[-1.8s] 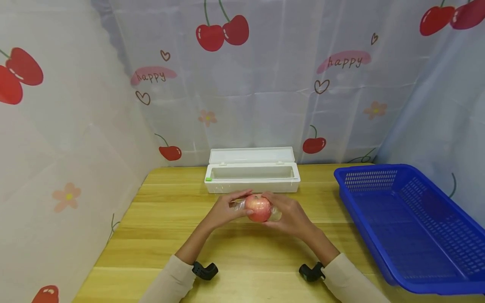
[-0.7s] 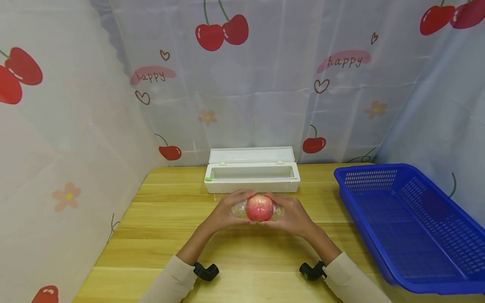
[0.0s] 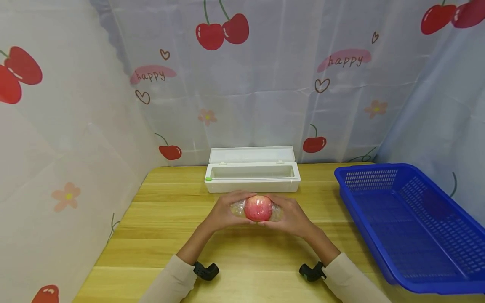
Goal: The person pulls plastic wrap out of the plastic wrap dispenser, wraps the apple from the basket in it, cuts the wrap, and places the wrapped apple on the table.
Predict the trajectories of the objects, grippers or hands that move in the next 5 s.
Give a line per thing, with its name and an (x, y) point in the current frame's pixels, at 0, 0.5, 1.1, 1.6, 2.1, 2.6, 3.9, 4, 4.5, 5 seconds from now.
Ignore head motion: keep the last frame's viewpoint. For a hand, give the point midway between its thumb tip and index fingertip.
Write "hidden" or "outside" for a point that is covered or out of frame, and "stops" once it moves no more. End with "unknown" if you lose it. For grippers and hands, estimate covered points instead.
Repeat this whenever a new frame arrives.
right hand: (262, 210) (264, 207) (262, 209) (261, 210) (260, 211) (262, 209) (264, 205) (265, 205) stops

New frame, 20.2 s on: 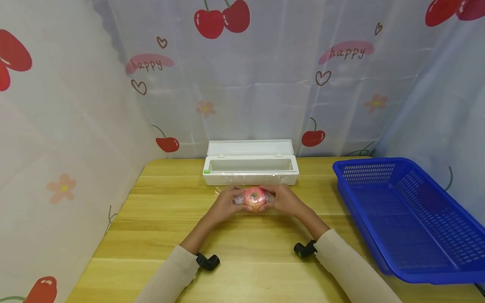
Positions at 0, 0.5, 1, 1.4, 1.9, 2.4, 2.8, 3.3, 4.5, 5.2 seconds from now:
clear plastic wrap sheet: (253, 192) (252, 193) (249, 193) (245, 195) (216, 194) stops
left hand: (253, 201) (253, 199) (243, 191) (218, 176) (213, 169) stops
right hand: (261, 199) (261, 197) (260, 196) (262, 193) (257, 175) (231, 168) (217, 168) (212, 169) (218, 171) (224, 169)

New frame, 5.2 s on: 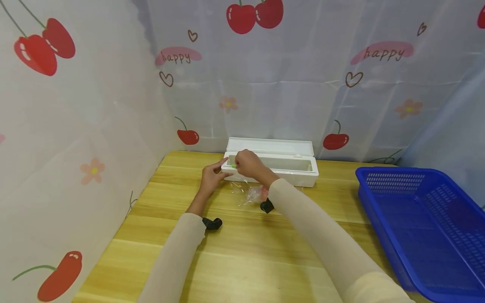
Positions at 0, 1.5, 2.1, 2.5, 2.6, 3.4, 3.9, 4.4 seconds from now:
green slide cutter: (234, 166) (237, 165) (239, 166) (250, 166) (252, 166) (267, 168) (274, 169) (288, 169)
right hand: (244, 166) (241, 168) (246, 168) (257, 169) (258, 169) (274, 170) (284, 169) (295, 171)

